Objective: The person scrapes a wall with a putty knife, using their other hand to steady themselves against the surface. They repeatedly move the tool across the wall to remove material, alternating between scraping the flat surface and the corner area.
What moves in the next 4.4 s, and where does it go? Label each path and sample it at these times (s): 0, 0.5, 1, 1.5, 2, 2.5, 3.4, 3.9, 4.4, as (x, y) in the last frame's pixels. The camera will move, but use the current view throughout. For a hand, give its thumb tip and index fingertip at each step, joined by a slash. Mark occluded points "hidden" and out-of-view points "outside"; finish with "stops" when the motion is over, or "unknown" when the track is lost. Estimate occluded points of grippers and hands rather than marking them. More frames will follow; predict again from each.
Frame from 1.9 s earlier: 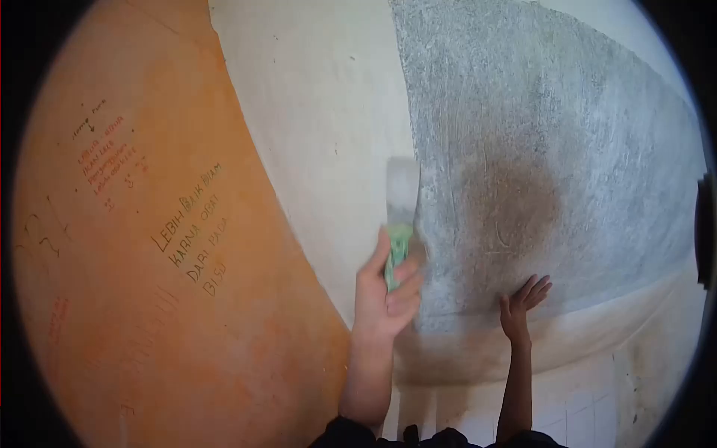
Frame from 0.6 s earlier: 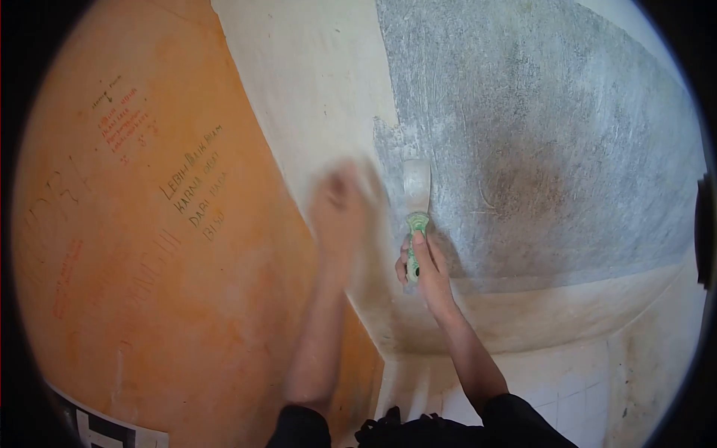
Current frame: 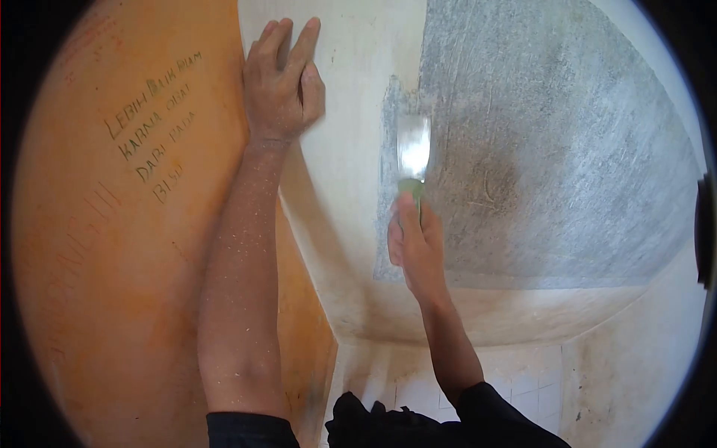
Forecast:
putty knife with green handle: (411, 184) (408, 158) (413, 159) (411, 182) (403, 165) (396, 148) (399, 158) (397, 130) (424, 169)
right hand: (408, 195)/(394, 215) (402, 167)/(390, 192) (404, 164)/(396, 192) (399, 191)/(395, 212) (392, 177)/(384, 197) (384, 159)/(375, 183) (388, 169)/(377, 190) (387, 139)/(376, 164) (443, 171)/(412, 185)

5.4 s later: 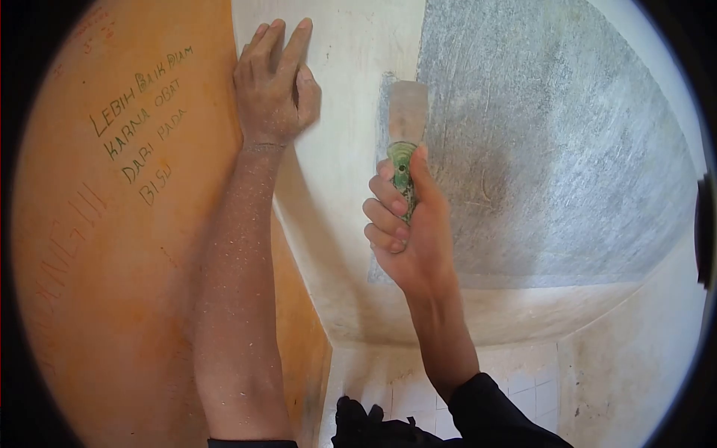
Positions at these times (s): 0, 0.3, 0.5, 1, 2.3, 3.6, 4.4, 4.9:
putty knife with green handle: (403, 149) (413, 116) (417, 163) (418, 164) (410, 147) (407, 155) (398, 135) (391, 140)
right hand: (428, 147)/(391, 175) (439, 122)/(402, 148) (438, 163)/(405, 187) (435, 153)/(405, 183) (429, 143)/(396, 172) (426, 150)/(391, 175) (420, 133)/(386, 163) (414, 143)/(380, 172)

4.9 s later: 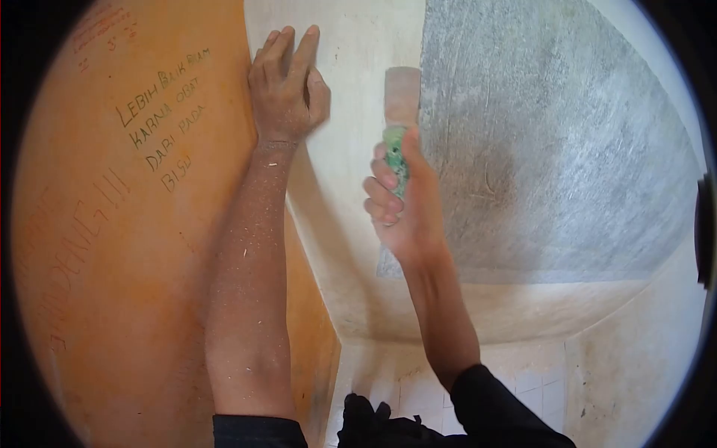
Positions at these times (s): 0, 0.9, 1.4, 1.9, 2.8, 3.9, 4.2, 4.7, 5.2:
putty knife with green handle: (397, 133) (399, 112) (396, 142) (394, 128) (396, 116) (398, 109) (452, 181) (418, 151) (413, 129)
right hand: (418, 136)/(386, 163) (420, 112)/(390, 143) (412, 139)/(383, 167) (416, 125)/(378, 151) (421, 119)/(387, 146) (419, 107)/(385, 134) (469, 190)/(441, 202) (438, 155)/(411, 186) (434, 130)/(410, 168)

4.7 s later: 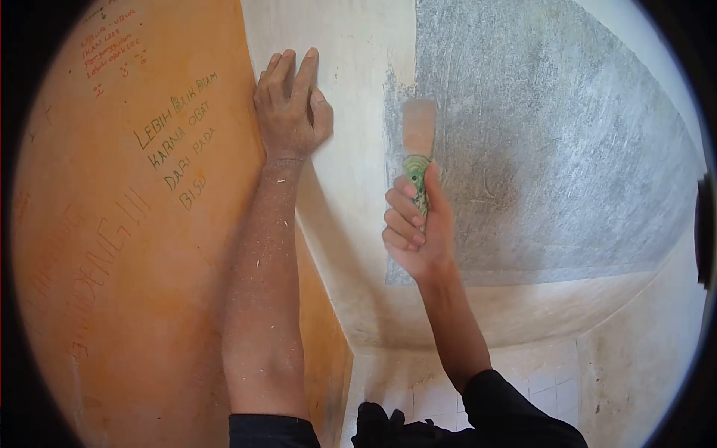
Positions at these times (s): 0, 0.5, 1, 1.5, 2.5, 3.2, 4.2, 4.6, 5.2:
putty knife with green handle: (417, 162) (411, 143) (417, 159) (423, 150) (414, 117) (402, 184) (400, 135) (387, 149) (422, 115)
left hand: (312, 94)/(317, 55) (315, 94)/(319, 54) (315, 94)/(317, 54) (316, 95)/(318, 54) (316, 94)/(316, 53) (374, 218)/(365, 191) (400, 154)/(383, 134) (390, 170)/(371, 152) (426, 126)/(403, 107)
right hand: (436, 165)/(413, 196) (431, 141)/(409, 179) (437, 152)/(419, 191) (441, 148)/(426, 185) (435, 115)/(410, 156) (414, 183)/(383, 210) (544, 247)/(564, 240) (533, 248)/(558, 246) (523, 254)/(549, 250)

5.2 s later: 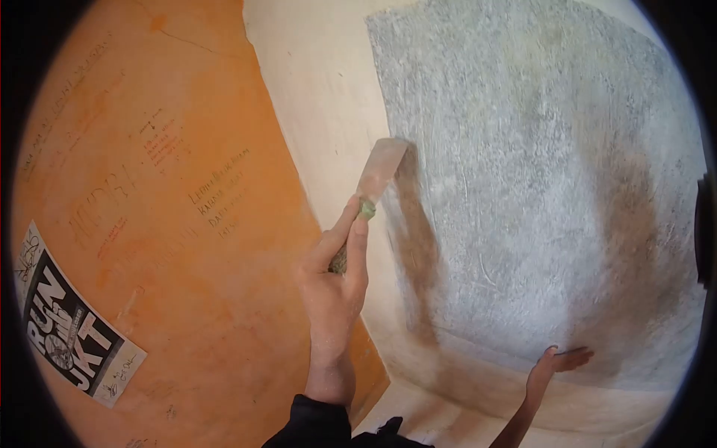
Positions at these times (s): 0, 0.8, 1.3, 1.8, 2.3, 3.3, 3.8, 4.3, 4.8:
putty knife with green handle: (365, 205) (365, 177) (377, 249) (381, 244) (372, 192) (379, 243) (363, 206) (363, 220) (375, 235)
left hand: (359, 218)/(350, 197) (362, 199)/(350, 181) (371, 263)/(367, 245) (378, 248)/(371, 227) (369, 207)/(359, 187) (375, 250)/(370, 230) (359, 220)/(354, 203) (360, 229)/(353, 208) (371, 239)/(364, 218)
right hand: (552, 345)/(584, 349) (552, 346)/(589, 347) (545, 349)/(559, 344) (553, 349)/(586, 350) (548, 357)/(565, 354) (549, 353)/(564, 348) unknown

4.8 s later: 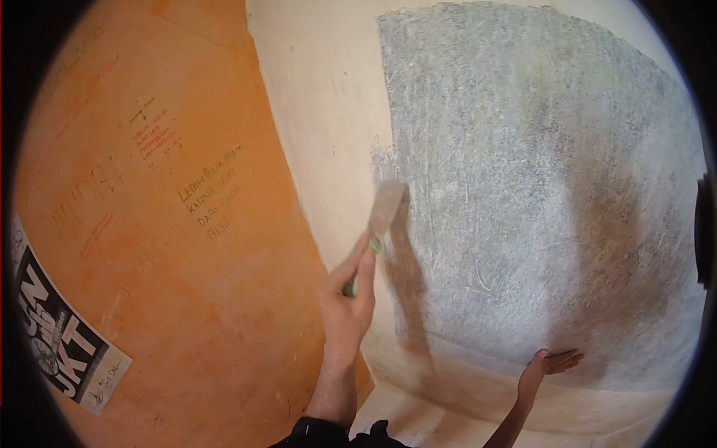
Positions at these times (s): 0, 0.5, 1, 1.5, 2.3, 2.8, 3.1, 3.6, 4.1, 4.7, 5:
putty knife with green handle: (374, 240) (371, 210) (367, 200) (359, 215) (360, 226) (337, 145) (365, 261) (360, 250) (355, 201) (349, 181) (358, 210)
left hand: (370, 243)/(363, 222) (370, 228)/(357, 206) (361, 218)/(357, 198) (355, 234)/(352, 206) (360, 240)/(358, 214) (338, 172)/(334, 145) (363, 278)/(359, 249) (359, 260)/(355, 232) (352, 225)/(349, 195) (348, 207)/(347, 178) (358, 227)/(359, 199)
right hand: (542, 361)/(568, 361) (537, 350)/(558, 343) (570, 316)/(606, 294) (572, 313)/(599, 295) stops

